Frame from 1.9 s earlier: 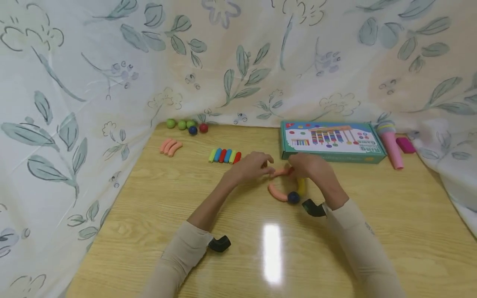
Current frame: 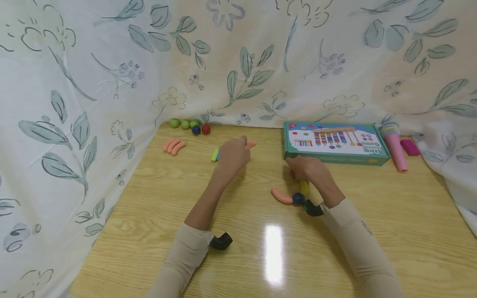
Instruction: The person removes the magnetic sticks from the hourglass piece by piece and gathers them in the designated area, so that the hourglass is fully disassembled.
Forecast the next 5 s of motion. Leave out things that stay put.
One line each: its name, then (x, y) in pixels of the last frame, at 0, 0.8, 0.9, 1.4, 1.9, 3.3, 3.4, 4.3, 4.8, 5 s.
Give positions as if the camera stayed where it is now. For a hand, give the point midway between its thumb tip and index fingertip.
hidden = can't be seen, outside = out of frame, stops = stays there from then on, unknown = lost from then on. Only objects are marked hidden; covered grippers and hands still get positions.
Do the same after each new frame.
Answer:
pink curved magnetic stick: (250, 146) (192, 147) (187, 147) (181, 149) stops
pink curved magnetic stick: (281, 197) (281, 197) (281, 197) (281, 197) (275, 195) (268, 192) (268, 192) (265, 191) (243, 151) (216, 137)
yellow curved magnetic stick: (305, 186) (305, 186) (305, 186) (305, 186) (299, 186) (295, 187) stops
blue magnetic ball: (298, 199) (298, 199) (298, 199) (298, 199) (291, 197) (282, 194) stops
left hand: (247, 150) (193, 148) (186, 148) (175, 145) (175, 142) (270, 193) (270, 193) (268, 191) (241, 152) (217, 142)

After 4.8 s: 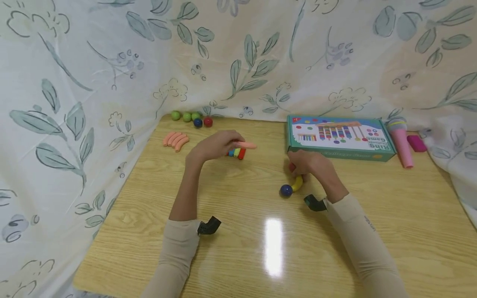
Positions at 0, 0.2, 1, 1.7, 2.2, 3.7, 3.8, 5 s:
pink curved magnetic stick: (246, 145) (218, 130) (192, 146) (187, 144) hidden (186, 144) stops
red magnetic ball: (292, 167) (292, 167) (292, 167) (292, 167) (290, 165) (267, 146) (254, 137) (220, 120)
left hand: (244, 146) (219, 135) (190, 148) (183, 138) (189, 131) (272, 148) (260, 137) (222, 120)
right hand: (294, 172) (295, 172) (295, 172) (295, 172) (292, 172) (299, 183) stops

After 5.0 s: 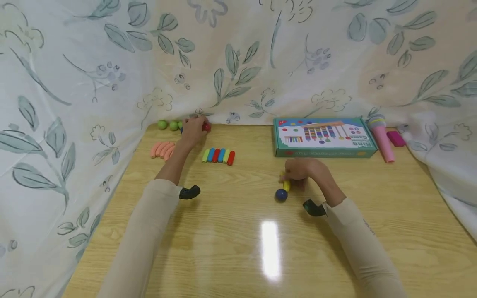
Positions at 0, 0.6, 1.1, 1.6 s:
yellow curved magnetic stick: (287, 185) (281, 176) (279, 178) hidden
left hand: (209, 127) (279, 167) (282, 178) unknown
right hand: (288, 183) (280, 186) (288, 197) unknown

